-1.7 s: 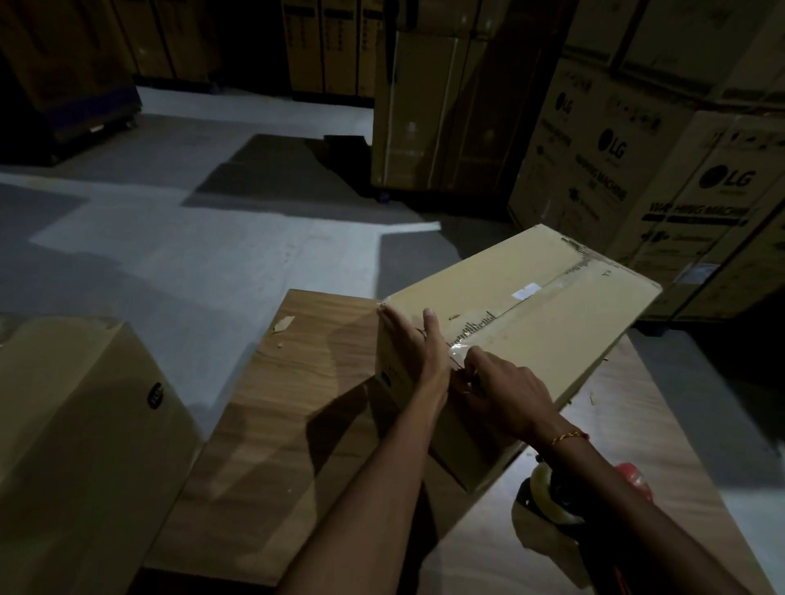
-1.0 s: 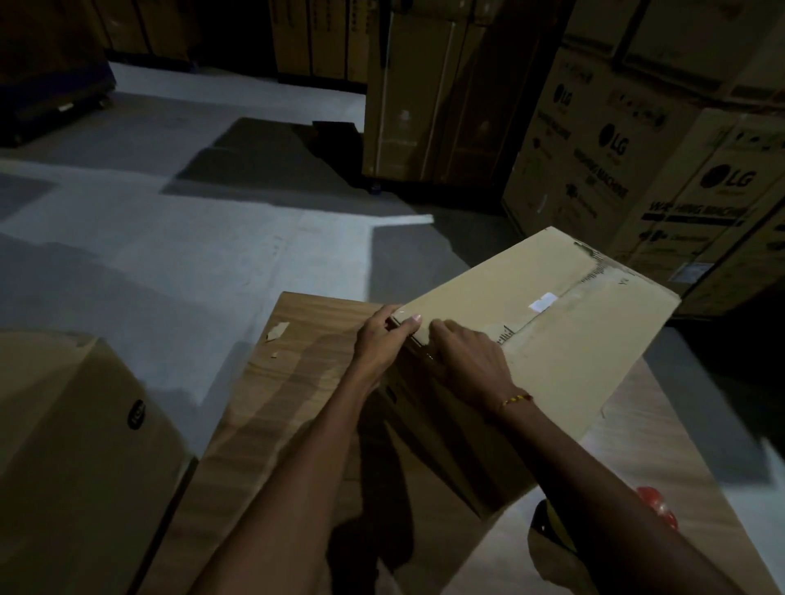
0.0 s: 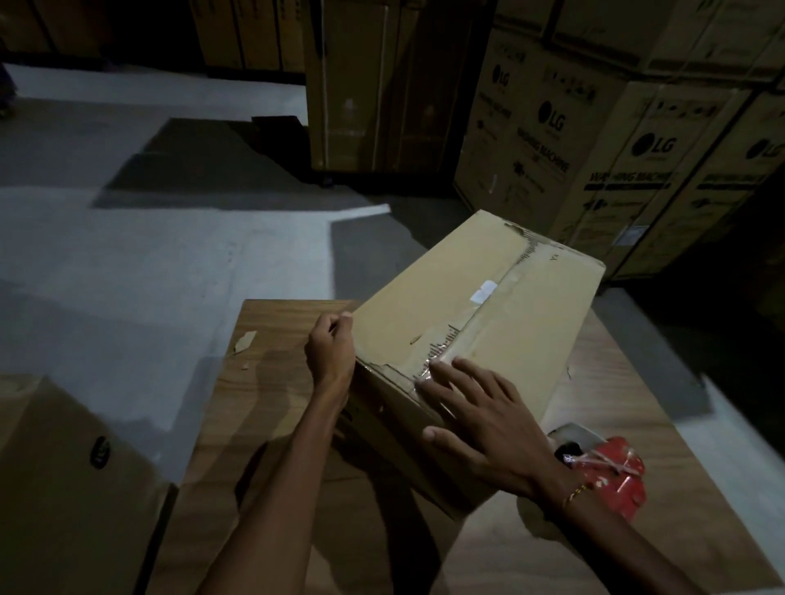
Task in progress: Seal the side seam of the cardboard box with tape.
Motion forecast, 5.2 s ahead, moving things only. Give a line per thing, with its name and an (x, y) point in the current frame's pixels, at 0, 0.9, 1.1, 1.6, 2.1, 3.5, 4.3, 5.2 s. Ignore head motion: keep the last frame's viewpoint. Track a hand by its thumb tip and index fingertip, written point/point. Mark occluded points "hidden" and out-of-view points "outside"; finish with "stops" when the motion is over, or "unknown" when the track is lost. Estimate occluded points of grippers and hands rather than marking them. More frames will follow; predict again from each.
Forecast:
long brown cardboard box: (472, 337) (462, 344) (461, 341) (450, 351) (405, 378) (345, 449) (360, 424) (365, 455)
red and black tape dispenser with tape roll: (595, 478) (595, 478) (595, 478) (595, 478) (595, 478) (595, 478) (582, 475) (620, 361)
left hand: (345, 314)/(351, 330) (466, 335)/(458, 314) (488, 328)/(480, 307) (520, 295)/(503, 271) (514, 275)/(492, 255) (474, 329)/(465, 300) (576, 390)/(573, 353) (583, 373)/(565, 344)
right hand: (429, 425)/(419, 380) (478, 365)/(465, 335) (513, 332)/(503, 314) (557, 257)/(551, 244) (531, 271)/(528, 272) (556, 318)/(549, 346) (596, 524)/(629, 469) (651, 403)/(675, 377)

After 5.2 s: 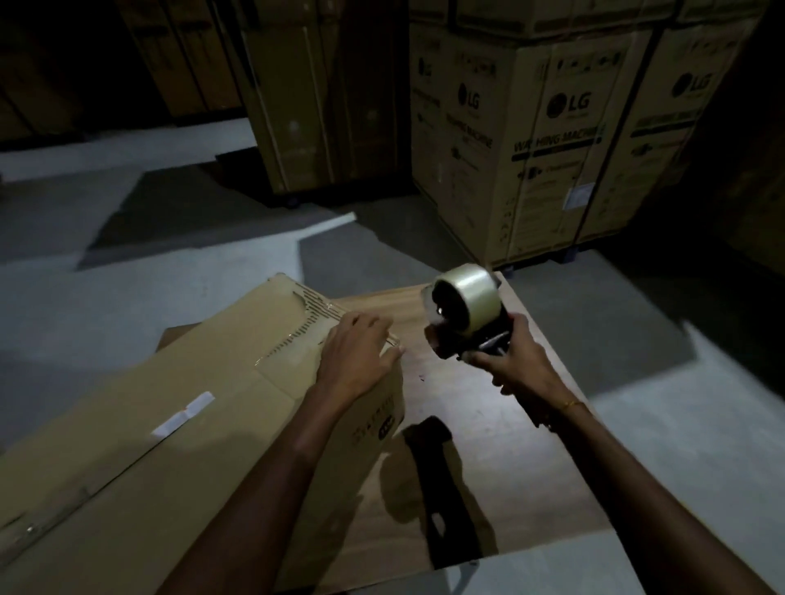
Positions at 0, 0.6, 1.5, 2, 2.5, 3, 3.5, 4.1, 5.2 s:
long brown cardboard box: (208, 448) (226, 418) (226, 418) (226, 418) (226, 418) (226, 418) (226, 418) (226, 418) (217, 429)
red and black tape dispenser with tape roll: (470, 321) (461, 224) (432, 250) (395, 282) (386, 285) (381, 290) (385, 289) (383, 292) (367, 285)
left hand: (400, 339)/(392, 315) (379, 266)/(416, 290) (320, 253)/(320, 262) (278, 255)/(276, 264) (276, 265)/(276, 273) (275, 268)/(277, 277) (270, 272)/(271, 290) (290, 276)/(262, 260) (308, 300)/(289, 267)
right hand: (464, 355)/(494, 327) (453, 252)/(477, 224) (403, 294)/(427, 232) (360, 311)/(381, 267) (351, 308)/(369, 270) (349, 311)/(364, 266) (351, 312)/(368, 269) (351, 314)/(368, 269) (351, 312)/(366, 255)

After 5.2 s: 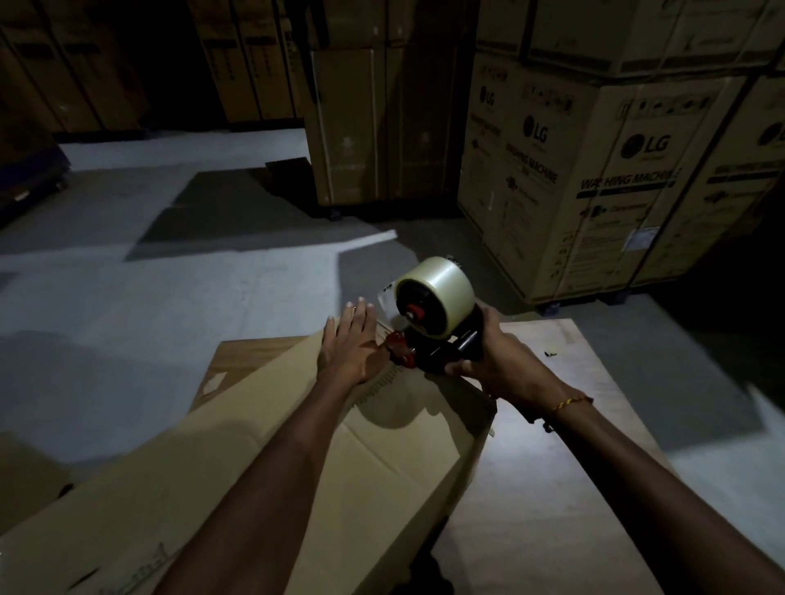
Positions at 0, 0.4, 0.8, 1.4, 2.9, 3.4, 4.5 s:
long brown cardboard box: (288, 478) (277, 484) (259, 495) (260, 508) (284, 518) stops
red and black tape dispenser with tape roll: (434, 321) (479, 345) (483, 350) (491, 350) (555, 329) (545, 281) (547, 363)
left hand: (388, 341)/(368, 302) (403, 329)/(369, 302) (421, 360)/(393, 318) (428, 363)/(397, 325) (415, 360)/(390, 331) (413, 360)/(390, 330) (455, 364)/(397, 330)
right hand: (448, 368)/(467, 305) (496, 393)/(509, 333) (497, 399)/(514, 338) (510, 402)/(520, 340) (560, 385)/(577, 336) (553, 341)/(569, 282) (561, 419)/(574, 360)

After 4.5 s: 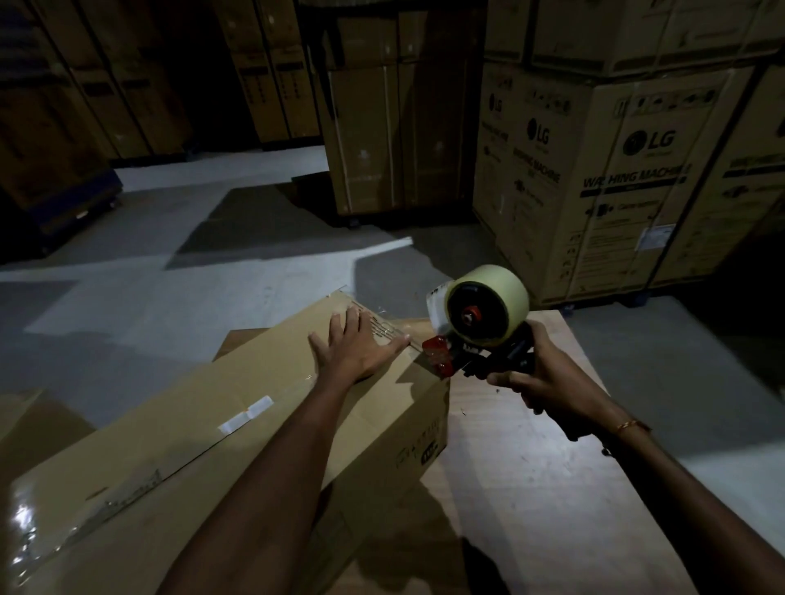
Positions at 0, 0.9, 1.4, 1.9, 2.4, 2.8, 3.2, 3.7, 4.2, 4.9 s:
red and black tape dispenser with tape roll: (481, 329) (522, 292) (477, 214) (524, 273) (520, 313) (502, 305) (509, 329) (507, 342) (518, 332) (504, 354)
left hand: (410, 335)/(365, 308) (395, 328)/(364, 308) (372, 304)/(359, 305) (382, 309)/(368, 325) (361, 304)/(351, 312) (372, 307)/(359, 322) (395, 318)/(361, 316) (396, 323)/(359, 315) (401, 322)/(359, 316) (402, 327)/(362, 310)
right hand: (490, 376)/(507, 326) (517, 345)/(543, 299) (467, 271)/(503, 215) (520, 331)/(549, 271) (521, 371)/(547, 310) (511, 368)/(532, 290) (520, 386)/(542, 312) (517, 398)/(539, 331) (521, 387)/(544, 327) (513, 406)/(531, 351)

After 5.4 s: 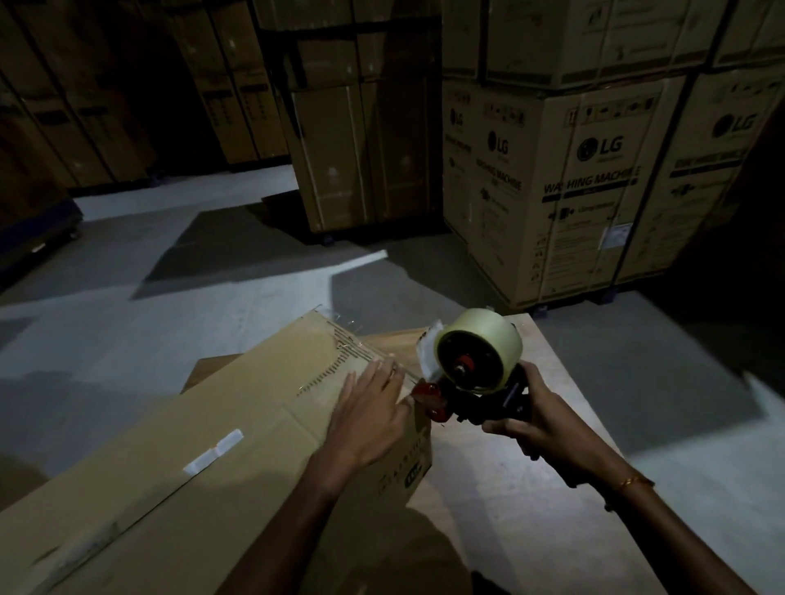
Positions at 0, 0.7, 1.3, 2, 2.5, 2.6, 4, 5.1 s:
red and black tape dispenser with tape roll: (473, 373) (454, 361) (446, 364) (431, 358) (433, 374) (430, 379) (501, 444) (491, 464)
left hand: (410, 393)/(401, 356) (391, 400)/(412, 372) (389, 377)/(402, 345) (462, 307)/(440, 303) (453, 330)/(433, 306) (444, 337)/(427, 310) (487, 448)/(489, 410) (399, 400)/(374, 353)
right hand: (484, 426)/(499, 365) (477, 410)/(487, 352) (470, 405)/(483, 361) (471, 357)/(478, 370) (468, 390)/(482, 359) (467, 405)/(476, 353) (534, 445)/(534, 443) (474, 315)/(470, 323)

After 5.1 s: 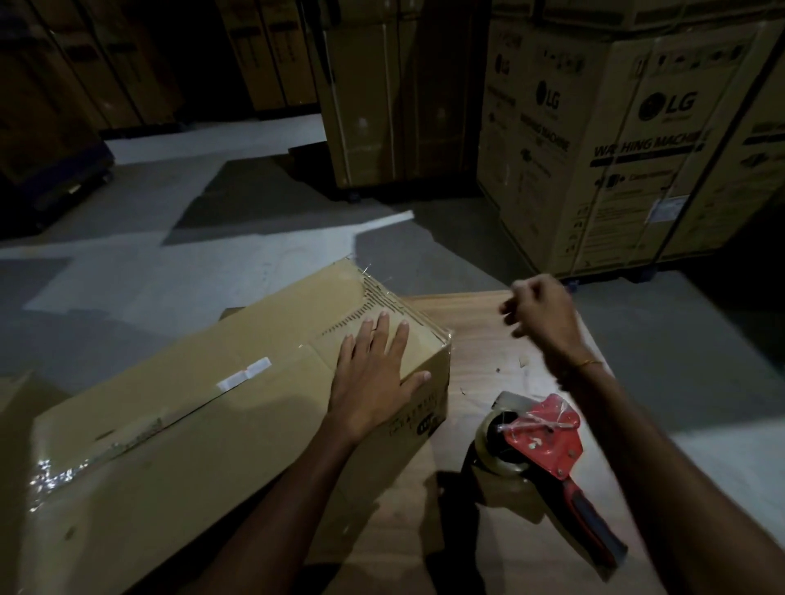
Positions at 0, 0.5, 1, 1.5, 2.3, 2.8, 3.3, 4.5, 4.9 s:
long brown cardboard box: (239, 423) (239, 423) (239, 423) (239, 423) (239, 423) (239, 423) (239, 423) (269, 385) (275, 378)
left hand: (427, 366)/(403, 316) (428, 366)/(404, 316) (427, 366)/(406, 317) (428, 369)/(406, 318) (430, 372)/(407, 319) (443, 362)/(439, 324) (422, 331)/(423, 314) (369, 265)/(368, 277) (359, 254)/(353, 273)
right hand: (515, 284)/(510, 292) (455, 322)/(445, 337) (498, 304)/(492, 314) (456, 332)/(454, 343) (458, 342)/(456, 345) (457, 342)/(466, 342) (437, 328)/(441, 336) (412, 306)/(418, 319) (404, 303)/(414, 317)

